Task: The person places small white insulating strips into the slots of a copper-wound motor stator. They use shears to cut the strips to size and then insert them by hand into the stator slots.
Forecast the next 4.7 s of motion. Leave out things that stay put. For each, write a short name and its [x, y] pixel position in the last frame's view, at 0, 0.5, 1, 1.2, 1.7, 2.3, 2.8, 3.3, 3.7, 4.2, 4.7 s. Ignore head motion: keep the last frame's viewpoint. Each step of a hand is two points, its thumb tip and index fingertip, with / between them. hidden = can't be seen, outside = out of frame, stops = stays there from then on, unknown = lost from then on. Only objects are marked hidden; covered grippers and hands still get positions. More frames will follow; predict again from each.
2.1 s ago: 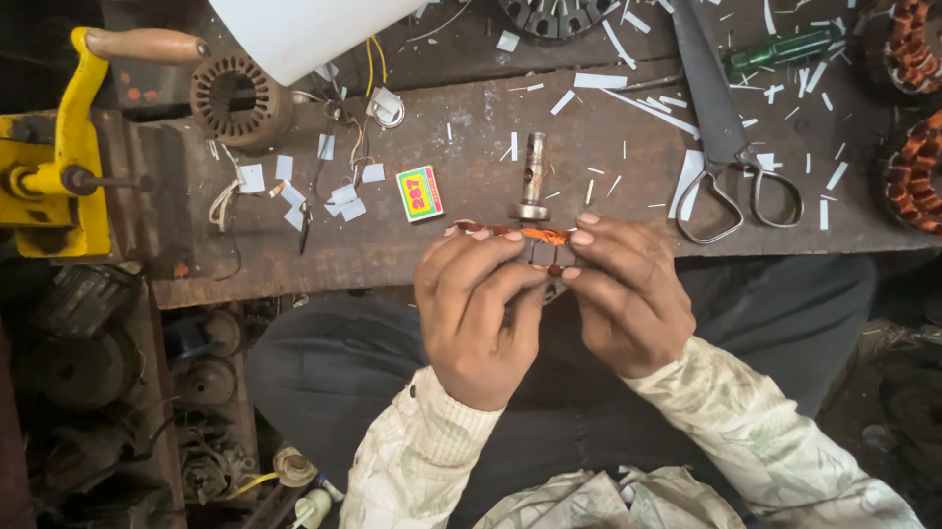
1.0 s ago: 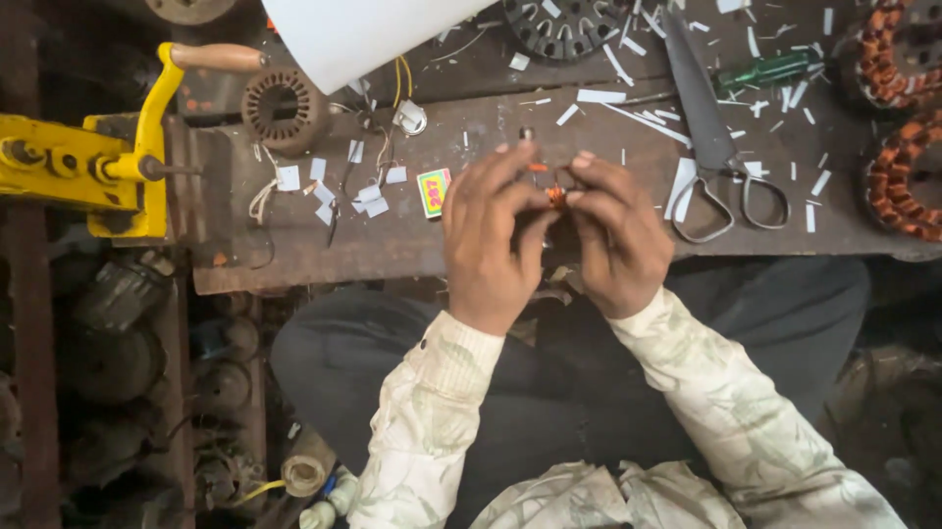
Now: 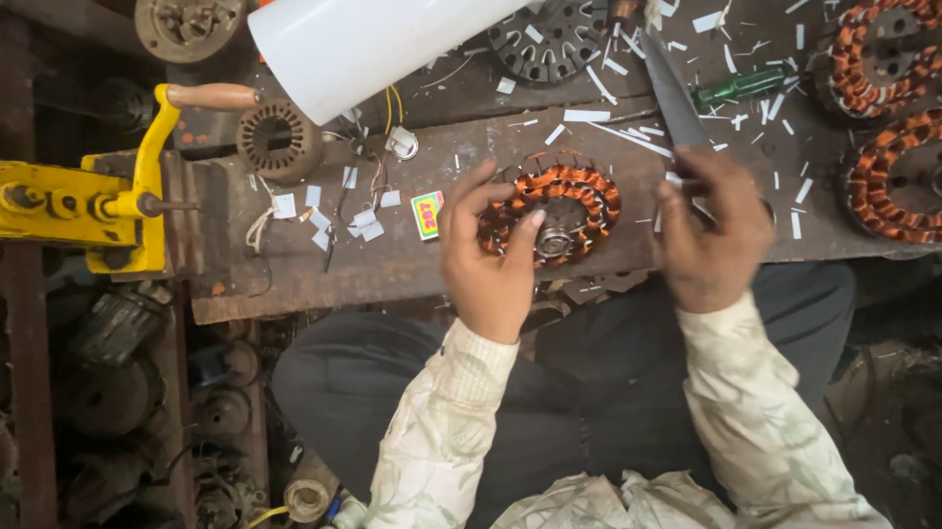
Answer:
large metal shears: [689, 144] [709, 166] [875, 294] [733, 305] [708, 313] [679, 312] [678, 312] [677, 314] [721, 215] [698, 162] [720, 158]
white insulating paper strip: [667, 194] [667, 194] [667, 194] [672, 254] [734, 176] [719, 201] [722, 211] [687, 210] [691, 318] [659, 329] [642, 331]
left hand: [536, 216]/[506, 192] [670, 316]/[690, 275] [658, 304]/[676, 262] [671, 314]/[685, 284] [688, 197]/[685, 169] [677, 218]/[670, 198] [683, 225]/[674, 205] [686, 226]/[676, 202] [679, 324]/[682, 302] [656, 336]/[651, 311] [632, 332]/[632, 317]
right hand: [665, 188]/[681, 161] [716, 220]/[749, 180] [819, 368]/[840, 300] [777, 359]/[710, 317] [713, 398]/[668, 309] [649, 390]/[653, 312] [643, 378]/[653, 307] [641, 365]/[654, 304] [700, 262]/[755, 233] [703, 211]/[729, 173] [659, 346]/[665, 324]

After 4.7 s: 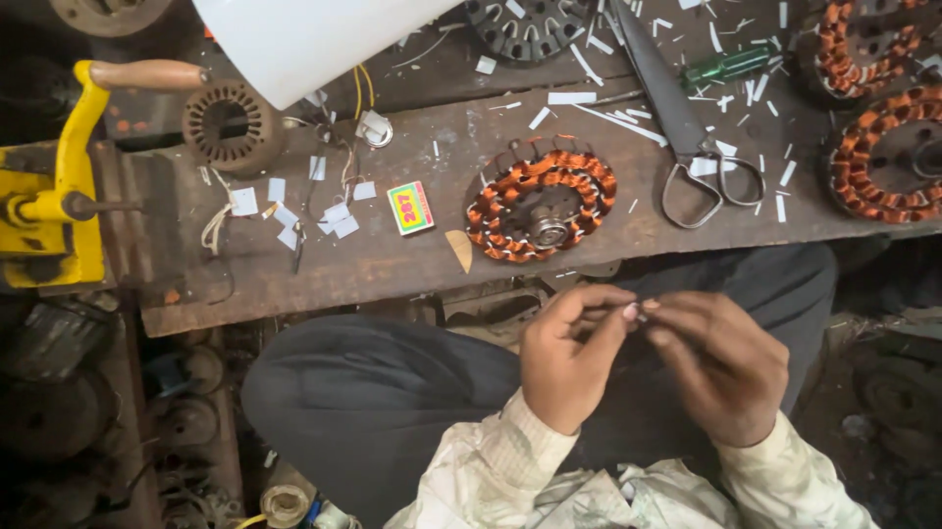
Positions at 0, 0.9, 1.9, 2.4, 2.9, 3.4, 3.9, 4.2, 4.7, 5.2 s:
copper-wound stator with shaft: [542, 204] [542, 204] [542, 204] [542, 204] [542, 204] [542, 204] [542, 204] [571, 217] [554, 220] [553, 243]
white insulating paper strip: [637, 313] [623, 346] [635, 314] [636, 314] [649, 323] [664, 333] [680, 344] [649, 230] [609, 236] [606, 270]
left hand: [628, 314]/[626, 299] [611, 340]/[610, 336] [631, 324]/[624, 306] [612, 310]/[613, 303] [595, 299]/[591, 290] [606, 292]/[599, 280] [575, 283]/[562, 251] [576, 209]/[550, 153] [554, 225]/[542, 182] [556, 255]/[547, 244]
right hand: [656, 327]/[662, 305] [634, 350]/[646, 332] [641, 314]/[654, 305] [644, 319]/[656, 303] [608, 329]/[603, 309] [613, 323]/[611, 311] [684, 358]/[689, 339] [652, 238]/[659, 191] [612, 243]/[612, 208] [609, 270]/[613, 245]

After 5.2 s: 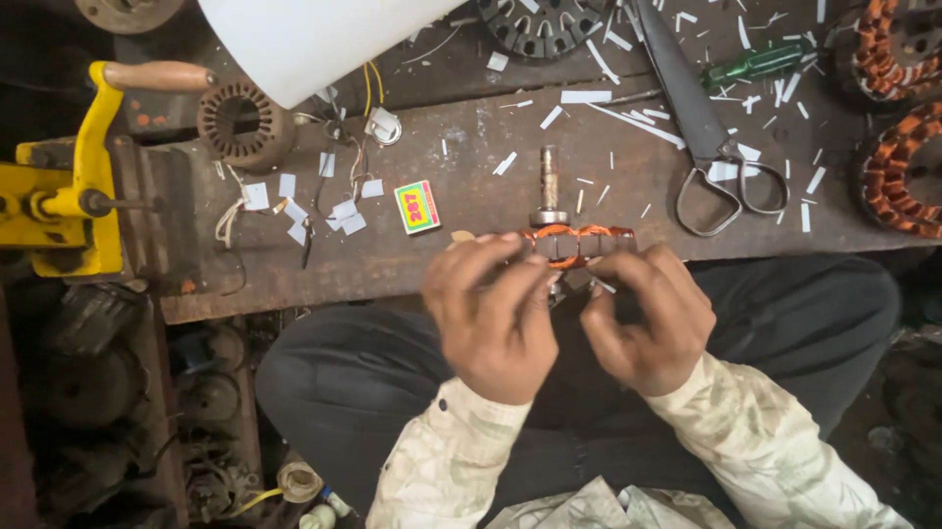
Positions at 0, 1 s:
copper-wound stator with shaft: [556, 248] [564, 267]
left hand: [548, 269]/[535, 261] [542, 281]/[556, 272]
right hand: [607, 284]/[609, 260] [599, 301]/[604, 272]

